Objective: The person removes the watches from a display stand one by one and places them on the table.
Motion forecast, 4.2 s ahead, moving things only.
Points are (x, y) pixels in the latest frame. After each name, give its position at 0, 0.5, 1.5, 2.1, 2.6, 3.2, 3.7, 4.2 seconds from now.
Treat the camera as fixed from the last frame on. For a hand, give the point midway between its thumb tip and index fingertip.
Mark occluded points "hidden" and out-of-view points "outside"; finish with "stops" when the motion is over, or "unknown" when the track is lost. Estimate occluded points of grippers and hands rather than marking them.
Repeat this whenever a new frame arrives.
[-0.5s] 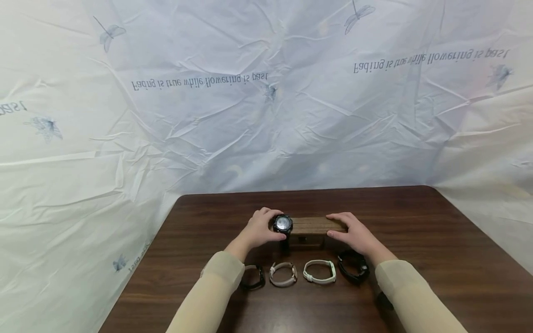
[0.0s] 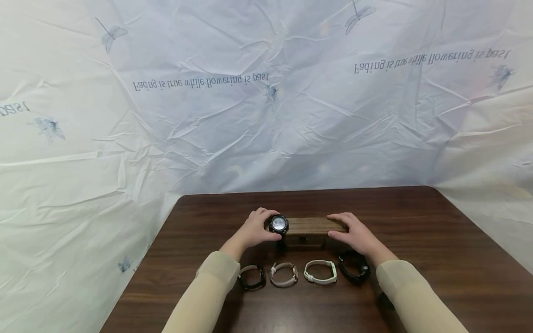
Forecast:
black round-faced digital watch: (279, 226) (274, 225) (265, 226) (265, 226) (265, 226) (264, 226) (262, 226) (258, 225)
left hand: (283, 226) (278, 227) (268, 227) (268, 226) (267, 227) (267, 227) (263, 226) (260, 226)

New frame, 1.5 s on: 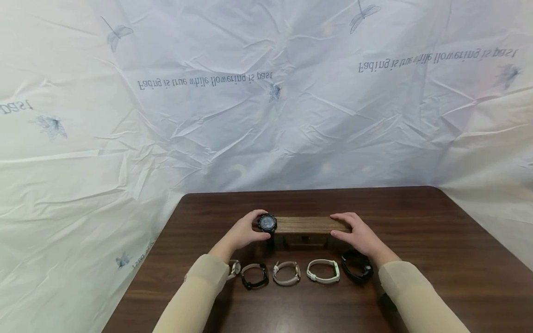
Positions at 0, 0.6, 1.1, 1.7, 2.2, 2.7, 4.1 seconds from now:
black round-faced digital watch: (267, 224) (268, 224) (268, 224) (267, 224) (264, 224) (261, 223) (242, 230)
left hand: (271, 225) (270, 225) (270, 225) (270, 225) (266, 225) (263, 224) (244, 231)

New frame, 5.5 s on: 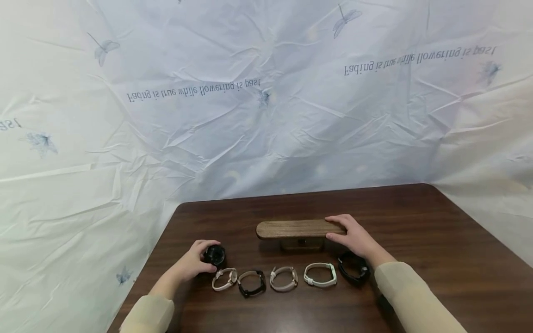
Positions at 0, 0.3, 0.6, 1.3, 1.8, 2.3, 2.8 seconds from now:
black round-faced digital watch: (214, 255) (210, 260) (205, 267) (205, 271) stops
left hand: (218, 258) (213, 262) (208, 268) (209, 273) stops

